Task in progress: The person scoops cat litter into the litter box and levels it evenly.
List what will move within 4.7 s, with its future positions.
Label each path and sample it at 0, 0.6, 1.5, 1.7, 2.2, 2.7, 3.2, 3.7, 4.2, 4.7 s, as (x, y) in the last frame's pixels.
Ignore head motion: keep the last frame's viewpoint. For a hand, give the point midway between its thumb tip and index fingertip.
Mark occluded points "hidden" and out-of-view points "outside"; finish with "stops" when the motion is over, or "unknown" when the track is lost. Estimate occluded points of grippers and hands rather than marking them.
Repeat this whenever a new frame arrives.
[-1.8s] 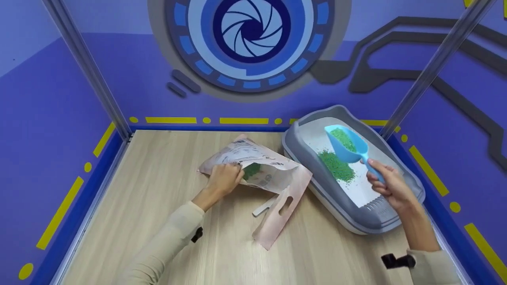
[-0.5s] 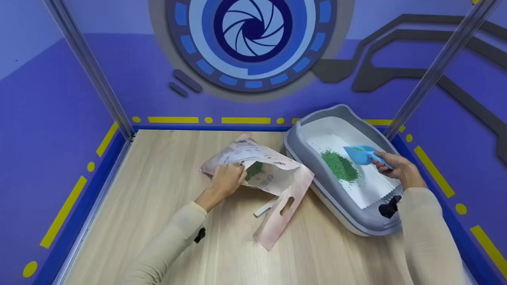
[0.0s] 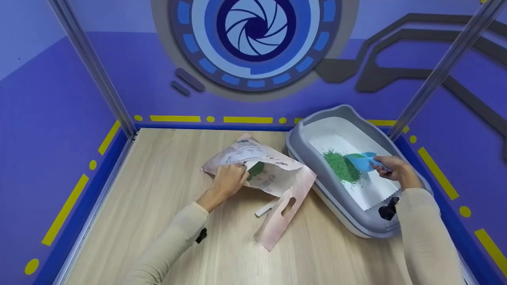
blue plastic scoop: (364, 162) (371, 169) (381, 159) (376, 168) (367, 147) (328, 176) (289, 186) (278, 180) (270, 177) (264, 174)
right hand: (373, 163) (380, 169) (388, 166) (386, 171) (387, 157) (358, 181) (310, 195) (288, 187) (278, 184) (273, 177)

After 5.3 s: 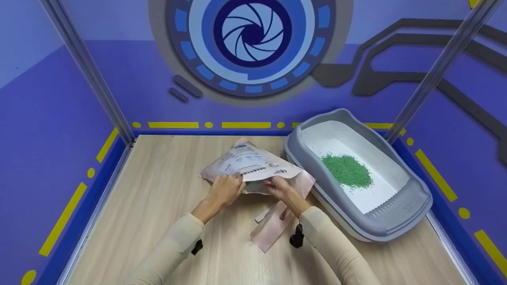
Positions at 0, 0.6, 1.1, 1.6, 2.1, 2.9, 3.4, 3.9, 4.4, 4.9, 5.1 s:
blue plastic scoop: (260, 184) (259, 180) (258, 174) (258, 177) (266, 179) (311, 168) (368, 138) (361, 144) (353, 153) stops
right hand: (266, 175) (264, 174) (268, 175) (273, 186) (286, 198) (340, 187) (390, 151) (377, 151) (365, 156) (362, 158) (360, 159)

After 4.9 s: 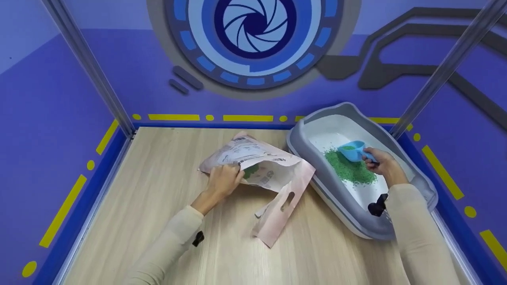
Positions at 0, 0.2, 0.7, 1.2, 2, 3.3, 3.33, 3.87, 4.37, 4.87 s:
blue plastic scoop: (355, 151) (355, 152) (360, 152) (365, 146) (368, 142) (281, 180) (279, 179) (260, 173) (255, 174) (255, 167)
pink cat litter bag: (257, 165) (256, 164) (257, 164) (256, 165) (255, 165) (252, 164) (252, 164) (250, 161) (247, 158) (247, 157)
right hand: (366, 154) (364, 155) (366, 157) (371, 156) (384, 150) (304, 184) (301, 184) (273, 175) (265, 170) (265, 175)

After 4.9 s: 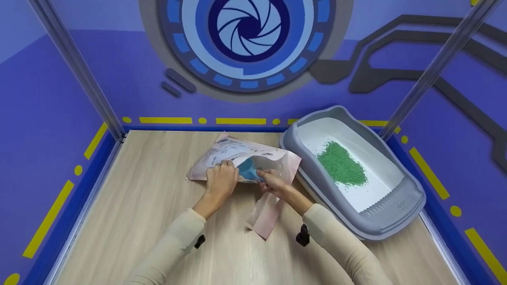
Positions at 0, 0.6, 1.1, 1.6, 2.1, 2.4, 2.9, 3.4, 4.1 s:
blue plastic scoop: (249, 170) (242, 183) (240, 177) (238, 172) (241, 176) (245, 178) (250, 180) (266, 187) (337, 156)
pink cat litter bag: (242, 160) (237, 169) (239, 170) (236, 167) (239, 166) (241, 167) (242, 166) (242, 166) (244, 171)
left hand: (235, 171) (224, 184) (228, 187) (217, 176) (225, 174) (227, 175) (230, 175) stops

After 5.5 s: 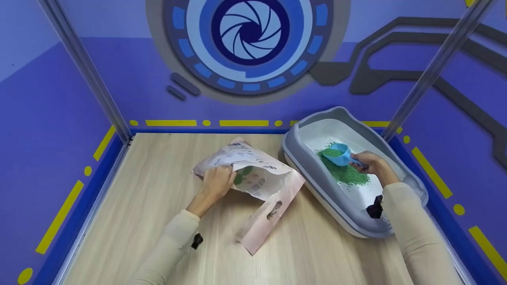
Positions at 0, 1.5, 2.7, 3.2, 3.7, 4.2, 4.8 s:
blue plastic scoop: (340, 155) (361, 151) (328, 159) (336, 160) (343, 171) (351, 159) (365, 179)
left hand: (234, 178) (235, 181) (241, 195) (243, 206) (243, 210) stops
right hand: (351, 160) (371, 160) (340, 168) (351, 171) (359, 182) (361, 171) (380, 182)

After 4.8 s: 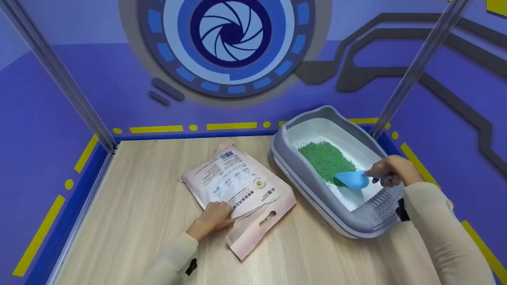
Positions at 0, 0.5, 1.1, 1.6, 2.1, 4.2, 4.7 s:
blue plastic scoop: (354, 179) (340, 167) (352, 165) (369, 179) hidden hidden (315, 151)
right hand: (369, 182) (357, 176) (367, 174) (380, 178) unknown

